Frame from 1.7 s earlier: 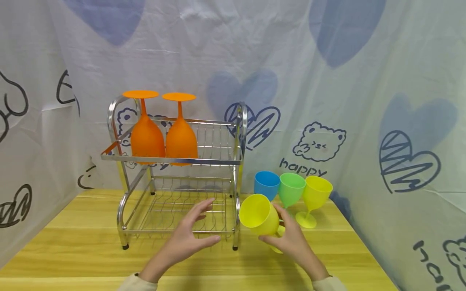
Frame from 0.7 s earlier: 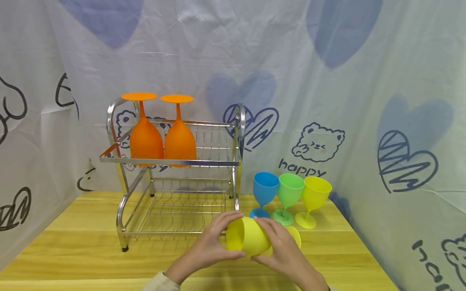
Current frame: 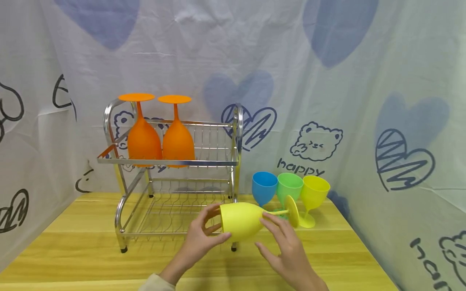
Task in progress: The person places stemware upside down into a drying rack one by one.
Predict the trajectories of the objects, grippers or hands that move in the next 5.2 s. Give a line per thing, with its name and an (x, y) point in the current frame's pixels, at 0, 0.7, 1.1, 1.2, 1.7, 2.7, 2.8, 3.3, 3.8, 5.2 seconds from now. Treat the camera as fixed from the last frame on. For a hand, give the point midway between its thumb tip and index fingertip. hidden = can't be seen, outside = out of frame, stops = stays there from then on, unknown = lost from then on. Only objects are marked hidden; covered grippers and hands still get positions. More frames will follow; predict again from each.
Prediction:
pale yellow plastic goblet: (249, 218) (247, 207) (246, 207) (246, 207) (256, 202) (267, 157) (261, 148) (241, 132) (220, 126) (210, 137)
left hand: (226, 214) (220, 207) (219, 205) (218, 204) (192, 188) (116, 148) stops
right hand: (253, 226) (254, 203) (251, 202) (252, 202) (260, 199) (270, 157) (265, 148) (244, 129) (222, 124) (211, 135)

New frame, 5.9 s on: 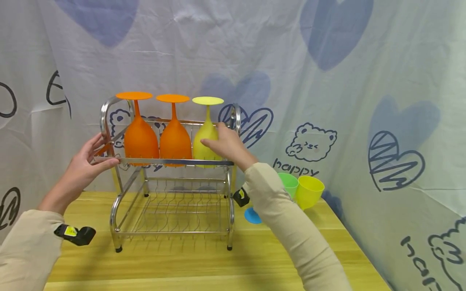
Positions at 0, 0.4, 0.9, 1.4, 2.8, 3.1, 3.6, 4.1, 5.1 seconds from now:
bright yellow plastic goblet: (308, 195) (308, 195) (308, 195) (308, 195) (306, 194) (306, 193) (310, 196) (307, 193) (277, 202)
left hand: (114, 145) (115, 147) (113, 151) (114, 168) (156, 198) (159, 201) (156, 201) (164, 201) (212, 204)
right hand: (209, 133) (216, 129) (262, 138) (293, 159) (306, 191) (306, 193) (310, 192) (308, 191) (278, 203)

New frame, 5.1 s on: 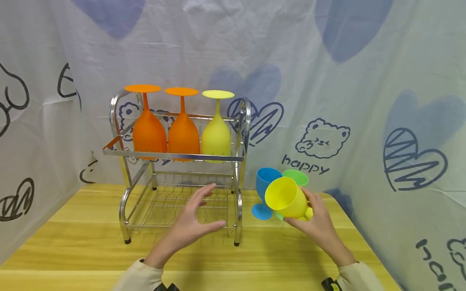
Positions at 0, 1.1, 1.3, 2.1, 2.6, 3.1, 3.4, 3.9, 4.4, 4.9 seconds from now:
bright yellow plastic goblet: (291, 202) (256, 221) (256, 220) (244, 197) (241, 199) (245, 203) (241, 206) (230, 207) (216, 206) (197, 209)
left hand: (220, 200) (245, 215) (243, 213) (220, 195) (218, 196) (199, 200) (158, 196) (116, 196) (126, 198) (129, 197)
right hand: (287, 200) (251, 219) (251, 219) (258, 197) (246, 192) (248, 197) (244, 201) (232, 204) (218, 202) (199, 203)

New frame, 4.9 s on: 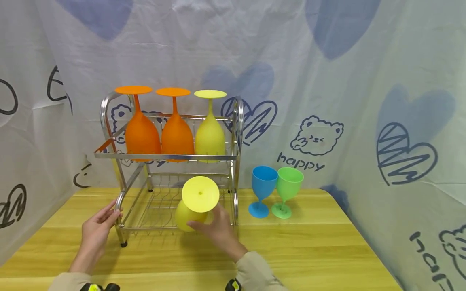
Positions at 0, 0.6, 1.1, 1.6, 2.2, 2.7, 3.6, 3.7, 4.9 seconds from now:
bright yellow plastic goblet: (193, 210) (172, 205) (150, 203) (148, 207) stops
left hand: (124, 199) (123, 201) (123, 200) (123, 198) (123, 199) (122, 201) (126, 198) (131, 199) (158, 207)
right hand: (195, 204) (172, 199) (154, 197) (153, 200) (165, 193) (192, 199) (287, 181) (290, 181) (290, 186)

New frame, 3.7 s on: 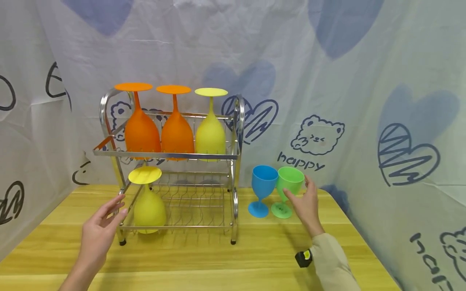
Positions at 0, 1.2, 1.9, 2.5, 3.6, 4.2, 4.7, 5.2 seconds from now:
green plastic goblet: (289, 186) (292, 189) (284, 197) (265, 209) (249, 226) (240, 208) (240, 212) (243, 214)
left hand: (130, 197) (158, 206) (175, 201) (210, 204) (239, 218) (217, 202) stops
right hand: (290, 180) (291, 186) (282, 193) (263, 207) (243, 225) (252, 217) (251, 207) (247, 208)

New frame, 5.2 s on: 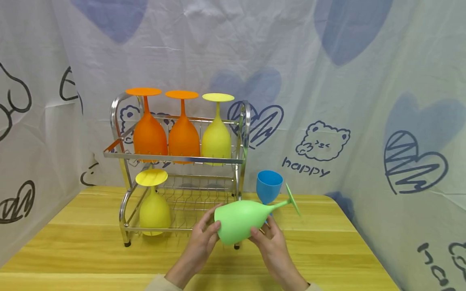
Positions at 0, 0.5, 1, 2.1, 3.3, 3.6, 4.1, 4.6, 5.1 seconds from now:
green plastic goblet: (248, 218) (244, 221) (226, 220) (200, 211) (183, 209) stops
left hand: (220, 208) (189, 210) (124, 201) (128, 200) (128, 201) (128, 200) (125, 202) (125, 199) (144, 202)
right hand: (251, 212) (247, 216) (229, 217) (203, 205) (186, 201) (190, 200) (204, 202) (255, 196) (272, 188)

